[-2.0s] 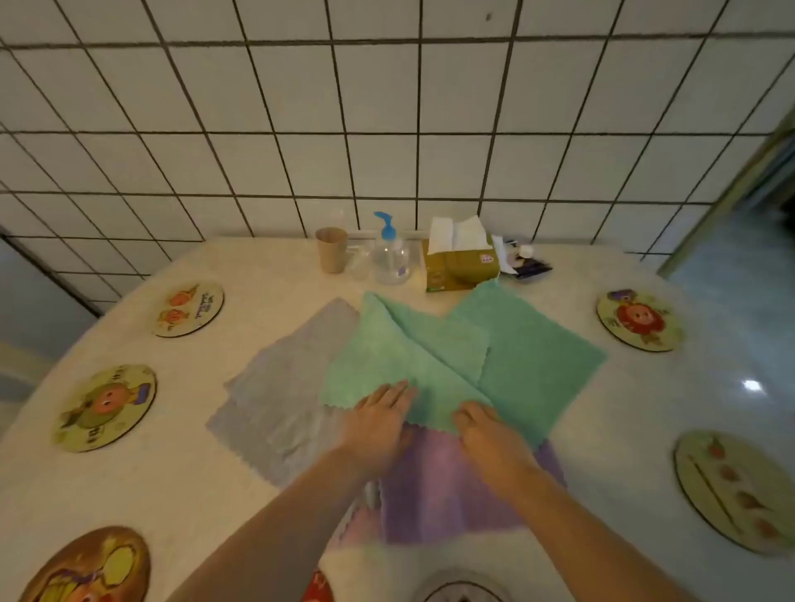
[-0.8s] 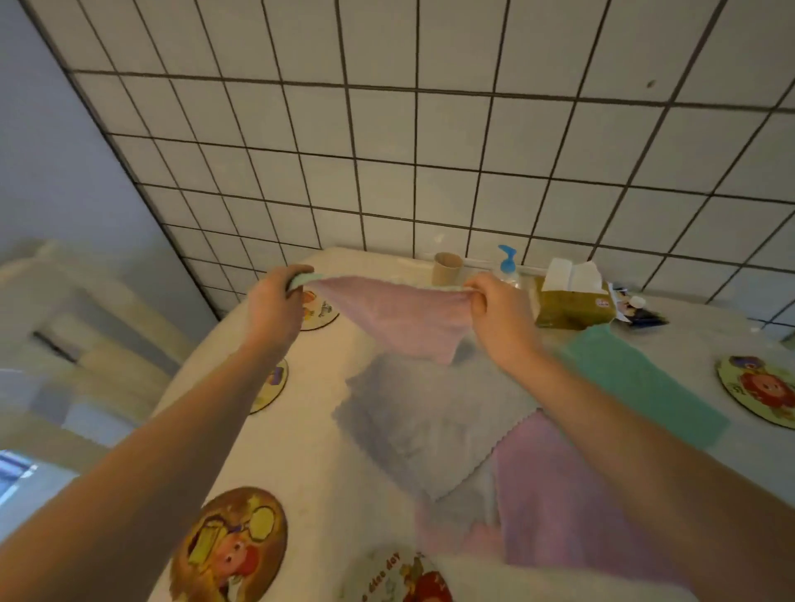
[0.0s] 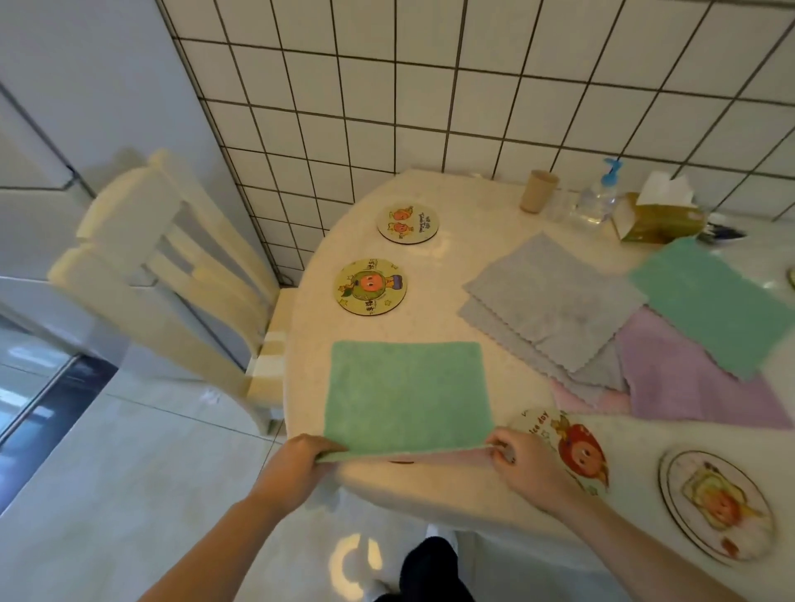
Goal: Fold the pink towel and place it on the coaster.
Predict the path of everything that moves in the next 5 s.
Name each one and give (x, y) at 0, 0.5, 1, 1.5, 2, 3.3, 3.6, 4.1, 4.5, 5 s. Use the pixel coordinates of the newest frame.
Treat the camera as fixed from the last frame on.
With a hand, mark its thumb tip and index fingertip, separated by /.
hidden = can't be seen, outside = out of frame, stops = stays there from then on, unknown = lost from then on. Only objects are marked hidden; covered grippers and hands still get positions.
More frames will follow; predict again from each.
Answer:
green and pink towel: (407, 400) (411, 377) (409, 373) (406, 370) (408, 372) (410, 387) (387, 376) stops
left hand: (333, 462)/(348, 452) (337, 353)/(341, 362) (334, 347)/(338, 355) (385, 429)/(395, 401) (362, 423)/(363, 399) (441, 427)/(431, 400) (380, 395)/(385, 397) (366, 402)/(375, 399) (379, 406)/(382, 423) (389, 407)/(387, 418)
right hand: (491, 451)/(487, 458) (481, 344)/(473, 345) (473, 340)/(474, 345) (463, 420)/(442, 390) (500, 450)/(459, 410) (470, 388)/(438, 390) (412, 351)/(421, 355) (393, 350)/(402, 353) (388, 345)/(377, 323) (373, 348)/(378, 341)

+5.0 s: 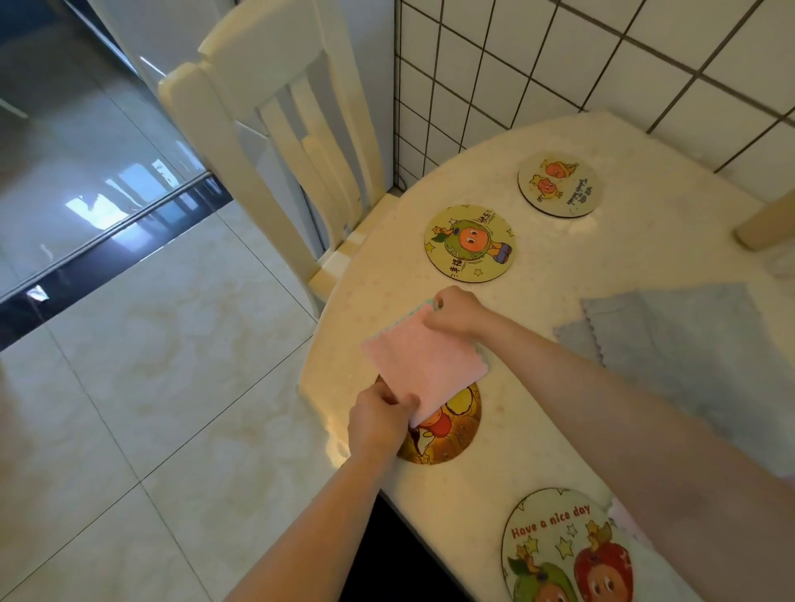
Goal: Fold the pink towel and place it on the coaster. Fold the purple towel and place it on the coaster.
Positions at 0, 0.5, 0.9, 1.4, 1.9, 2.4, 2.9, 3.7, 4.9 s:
green and pink towel: (425, 361) (455, 292) (540, 175) (562, 190) (567, 184) stops
gray and purple towel: (689, 360) (689, 360) (689, 360) (689, 360) (689, 360) (689, 360) (687, 374) (747, 332) (443, 395)
left hand: (412, 392)/(405, 401) (411, 308)/(400, 302) (503, 143)/(490, 146) (539, 150)/(533, 144) (541, 158)/(542, 144) (612, 341)/(616, 336) (622, 433)/(642, 426) (695, 265)/(689, 270) (331, 415)/(332, 415)
right hand: (431, 318)/(440, 315) (497, 254)/(501, 254) (594, 178)/(600, 179) (600, 201)/(605, 205) (616, 226)/(620, 223) (692, 419)/(693, 413) (669, 469)/(666, 472) outside (486, 541)/(479, 531)

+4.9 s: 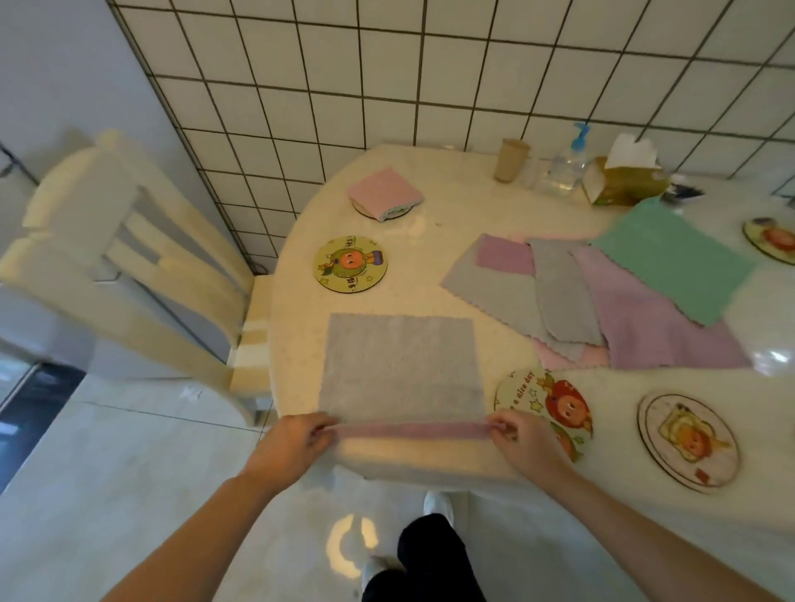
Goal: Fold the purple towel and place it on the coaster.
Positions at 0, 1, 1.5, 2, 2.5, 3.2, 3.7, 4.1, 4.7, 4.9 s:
gray and purple towel: (402, 372) (404, 355) (406, 346) (403, 349) (403, 347) (404, 337) (394, 340) (362, 334) (359, 344) (358, 345)
left hand: (333, 432)/(334, 434) (338, 312)/(341, 320) (362, 330)/(355, 315) (354, 404)/(355, 372) (348, 397)/(345, 369) (456, 363)/(435, 345) (438, 356)/(431, 336) (349, 349)/(361, 347) (363, 373)/(370, 385) (383, 362)/(390, 378)
right hand: (490, 430)/(482, 428) (477, 322)/(478, 324) (473, 326)/(475, 306) (491, 407)/(447, 370) (492, 408)/(453, 377) (478, 352)/(460, 349) (445, 314)/(413, 328) (378, 307)/(382, 310) (348, 301)/(348, 298) (329, 308)/(335, 305)

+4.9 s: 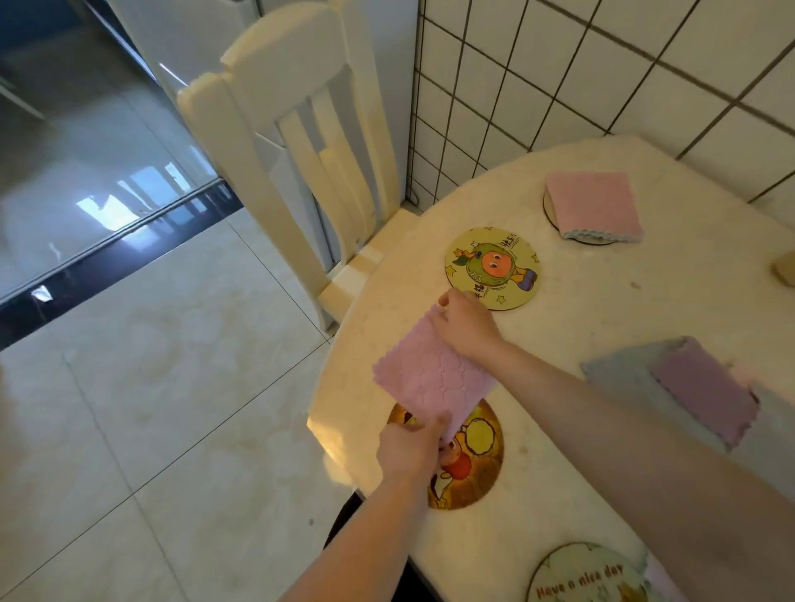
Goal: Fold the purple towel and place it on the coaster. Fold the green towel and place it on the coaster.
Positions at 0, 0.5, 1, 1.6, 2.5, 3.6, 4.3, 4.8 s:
gray and purple towel: (435, 372) (453, 347) (482, 285) (488, 292) (491, 281) (490, 269) stops
left hand: (447, 413)/(443, 434) (426, 405)/(422, 404) (443, 248)/(442, 250) (465, 236)/(459, 234) (496, 261)/(513, 246) outside outside outside
right hand: (433, 308)/(443, 306) (492, 298)/(489, 301) (553, 290)/(550, 279) (539, 296)/(541, 295) (633, 370)/(631, 363) outside outside outside

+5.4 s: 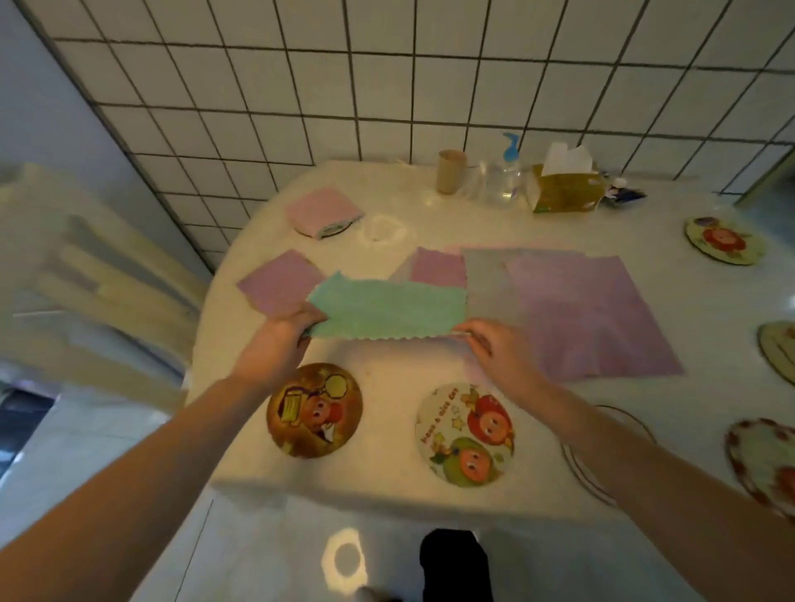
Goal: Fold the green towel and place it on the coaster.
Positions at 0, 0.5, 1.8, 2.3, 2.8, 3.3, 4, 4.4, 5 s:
green and pink towel: (388, 309) (364, 415) (371, 387) (367, 379) (369, 384) (367, 383) (360, 383) (367, 397) (333, 384)
left hand: (301, 343)/(321, 321) (276, 498)/(289, 480) (295, 349)/(293, 366) (344, 421)/(350, 386) (318, 453)/(321, 411) (349, 449)/(352, 416) (419, 418)/(404, 391) (422, 431)/(405, 399) (315, 397)/(329, 400)
right hand: (464, 335)/(455, 331) (436, 480)/(427, 476) (433, 338)/(438, 340) (395, 424)/(380, 396) (459, 444)/(408, 404) (475, 454)/(428, 409) (441, 392)/(417, 387) (422, 361)/(387, 372) (341, 351)/(361, 343)

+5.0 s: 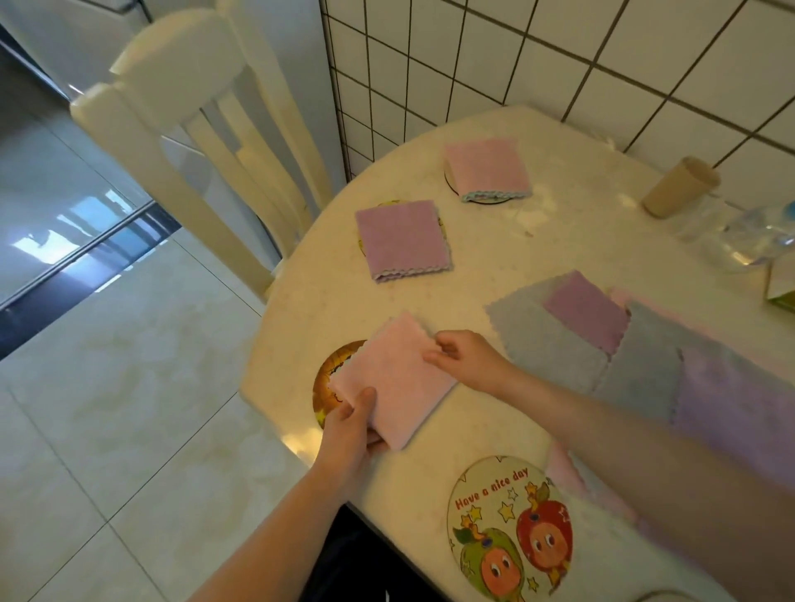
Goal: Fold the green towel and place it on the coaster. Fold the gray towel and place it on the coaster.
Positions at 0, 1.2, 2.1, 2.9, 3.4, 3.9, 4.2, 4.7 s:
green and pink towel: (396, 377) (394, 378) (368, 394) (359, 392) stops
purple and gray towel: (739, 416) (739, 416) (739, 416) (739, 416) outside outside outside outside
left hand: (372, 389)/(384, 395) (391, 414)/(374, 426) (329, 418)/(310, 416) (568, 495)/(578, 473) (702, 596)/(728, 557) (708, 526)/(712, 505) (716, 473)/(746, 462) (665, 582)/(717, 579)
right hand: (423, 354)/(449, 360) (387, 333)/(408, 332) (397, 339)/(409, 329) (668, 531)/(670, 524) outside outside outside outside

